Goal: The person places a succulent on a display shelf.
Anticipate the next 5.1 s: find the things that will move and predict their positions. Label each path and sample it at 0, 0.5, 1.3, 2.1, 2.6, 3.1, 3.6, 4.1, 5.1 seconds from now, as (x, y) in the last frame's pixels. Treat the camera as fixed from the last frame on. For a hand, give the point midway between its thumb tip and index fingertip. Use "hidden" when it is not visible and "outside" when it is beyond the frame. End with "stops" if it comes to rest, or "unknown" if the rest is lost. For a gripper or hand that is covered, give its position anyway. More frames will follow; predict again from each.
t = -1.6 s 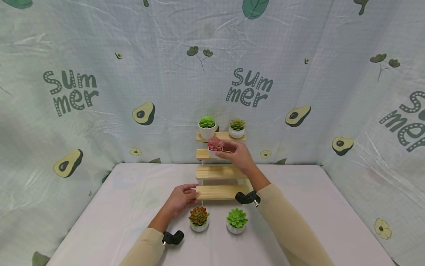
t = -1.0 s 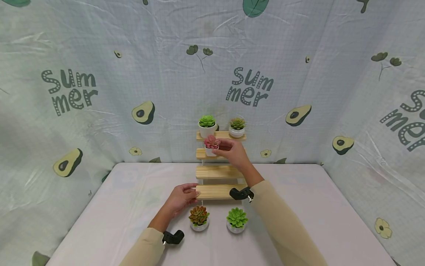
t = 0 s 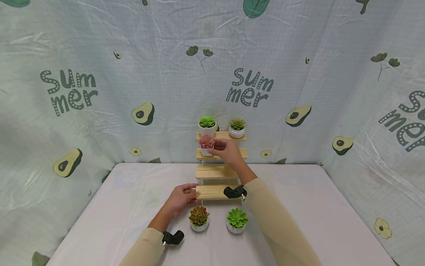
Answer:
right hand: (206, 146) (206, 146) (212, 150) (223, 168) (231, 188) (234, 200) (233, 208) (234, 212) (234, 218)

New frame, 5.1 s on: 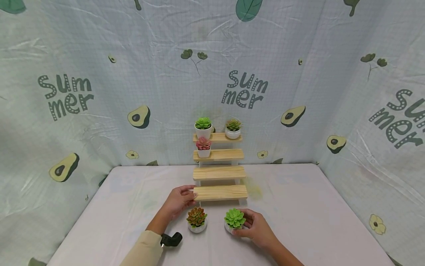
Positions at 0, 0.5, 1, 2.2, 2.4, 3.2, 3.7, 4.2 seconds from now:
bright green succulent in round white pot: (234, 221) (234, 220) (234, 218) (236, 204) (237, 202) (236, 187) (237, 176) (237, 167)
right hand: (230, 220) (230, 220) (230, 217) (232, 204) (232, 202) (233, 189) (233, 178) (233, 168)

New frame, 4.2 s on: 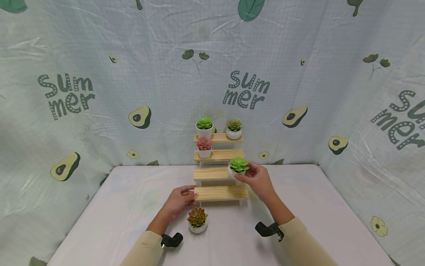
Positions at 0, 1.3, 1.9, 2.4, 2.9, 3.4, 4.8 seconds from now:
bright green succulent in round white pot: (238, 168) (236, 149) stops
right hand: (234, 168) (231, 150) (232, 148) (232, 148) (232, 148) (234, 149) (236, 173)

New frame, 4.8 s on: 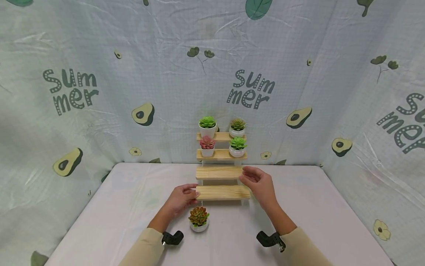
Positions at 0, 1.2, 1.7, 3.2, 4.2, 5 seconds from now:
orange-brown succulent in round white pot: (199, 219) (199, 219) (199, 219) (198, 218) (198, 219) (204, 212)
right hand: (238, 173) (214, 206) (205, 214) (194, 215) (194, 219) (200, 212)

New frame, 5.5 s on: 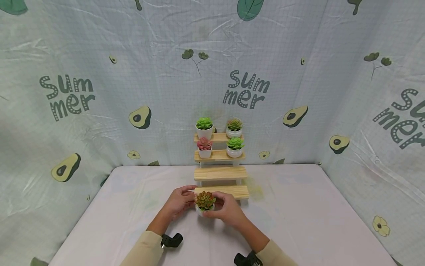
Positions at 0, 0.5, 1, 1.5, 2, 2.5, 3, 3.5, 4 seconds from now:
orange-brown succulent in round white pot: (205, 203) (206, 194) (207, 183) (206, 175) (207, 169) stops
right hand: (201, 203) (202, 194) (203, 184) (203, 175) (205, 169) stops

